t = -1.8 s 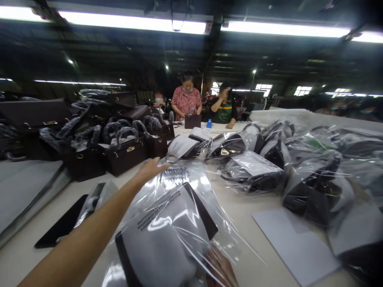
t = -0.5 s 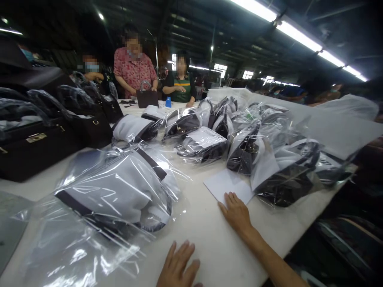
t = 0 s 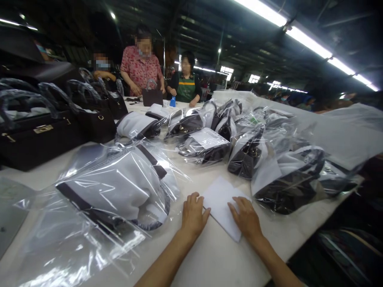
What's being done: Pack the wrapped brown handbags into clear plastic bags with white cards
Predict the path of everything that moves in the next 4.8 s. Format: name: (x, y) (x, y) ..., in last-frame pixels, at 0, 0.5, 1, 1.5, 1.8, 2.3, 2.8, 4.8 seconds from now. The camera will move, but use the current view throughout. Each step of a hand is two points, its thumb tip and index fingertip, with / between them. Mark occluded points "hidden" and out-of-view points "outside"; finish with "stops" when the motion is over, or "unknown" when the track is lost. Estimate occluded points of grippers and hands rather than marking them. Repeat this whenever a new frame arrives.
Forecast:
single white card: (224, 206) (223, 211) (225, 209) (225, 211) (229, 210) (226, 217) (218, 253) (108, 177)
left hand: (209, 211)/(205, 201) (209, 230)/(210, 208) (213, 226)/(212, 208) (213, 229)/(212, 208) (212, 217)/(206, 192) (203, 206)/(204, 210) (134, 272)/(137, 259) (188, 239)/(191, 223)
right hand: (230, 205)/(233, 199) (232, 213)/(235, 205) (240, 193)/(242, 186) (235, 192)/(237, 196) (244, 190)/(244, 190) (252, 197)/(254, 186) (236, 241)/(231, 238) (210, 222)/(214, 205)

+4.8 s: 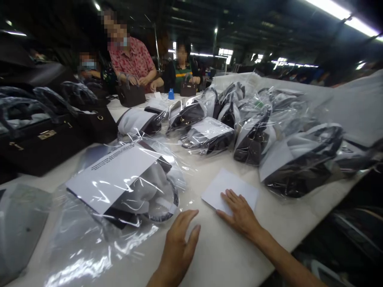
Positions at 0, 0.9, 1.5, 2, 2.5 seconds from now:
stack of white cards: (230, 195) (265, 214) stops
single white card: (112, 175) (116, 175) (96, 177) stops
beige cardboard sheet: hidden (255, 218) (195, 213) (202, 210) (194, 213)
left hand: (198, 228)/(200, 213) (171, 215)/(171, 205) (152, 207)/(148, 209) (152, 210)/(149, 210) (149, 208)/(149, 201)
right hand: (219, 210)/(222, 194) (275, 213)/(267, 204) (216, 208)/(213, 210) (226, 205)/(218, 207) (209, 212)/(203, 219)

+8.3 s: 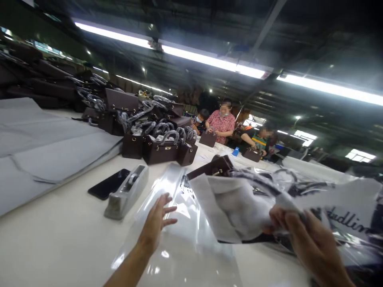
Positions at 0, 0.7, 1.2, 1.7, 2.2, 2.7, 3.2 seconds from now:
brown handbag wrapped in white sheet: (212, 175) outside (194, 270) stops
clear plastic bag with black logo: (177, 231) (177, 231) (193, 203) (195, 207) stops
left hand: (163, 195)/(169, 194) (161, 280)/(168, 248) (185, 212)/(188, 207) (184, 210)/(190, 209) (184, 200)/(185, 199) (159, 205)/(164, 210) (174, 212)/(178, 206)

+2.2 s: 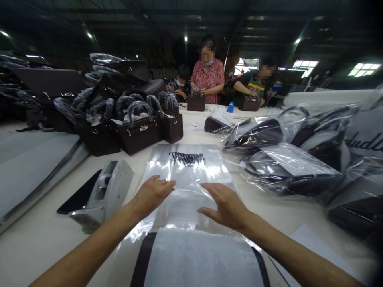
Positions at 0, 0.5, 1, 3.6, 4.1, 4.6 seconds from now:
clear plastic bag with black logo: (187, 191) (186, 193) (185, 193) (180, 182) (184, 191) (183, 192)
left hand: (171, 190)/(173, 188) (143, 204)/(152, 206) (160, 210)/(166, 199) (186, 174)/(177, 161) unknown
right hand: (203, 209)/(202, 186) (213, 206)/(213, 211) (212, 206)/(216, 209) unknown

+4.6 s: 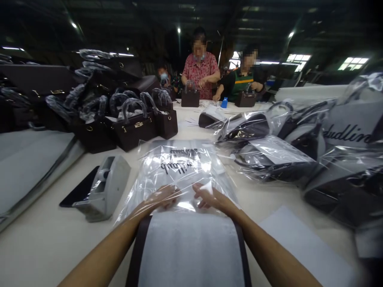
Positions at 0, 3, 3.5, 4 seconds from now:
brown handbag wrapped in white sheet: (189, 251) (189, 251) (189, 251) (183, 285)
clear plastic bag with black logo: (177, 182) (171, 202) (174, 197) (182, 193)
right hand: (198, 188)/(195, 192) (229, 216)/(226, 218) (224, 224)/(226, 224) (242, 267)/(239, 255)

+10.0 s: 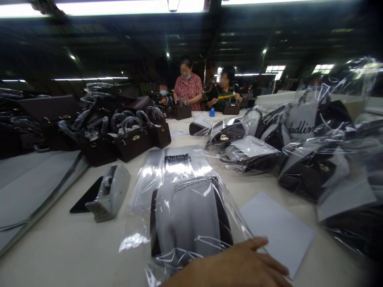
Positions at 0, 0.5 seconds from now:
clear plastic bag with black logo: (187, 215) (184, 206)

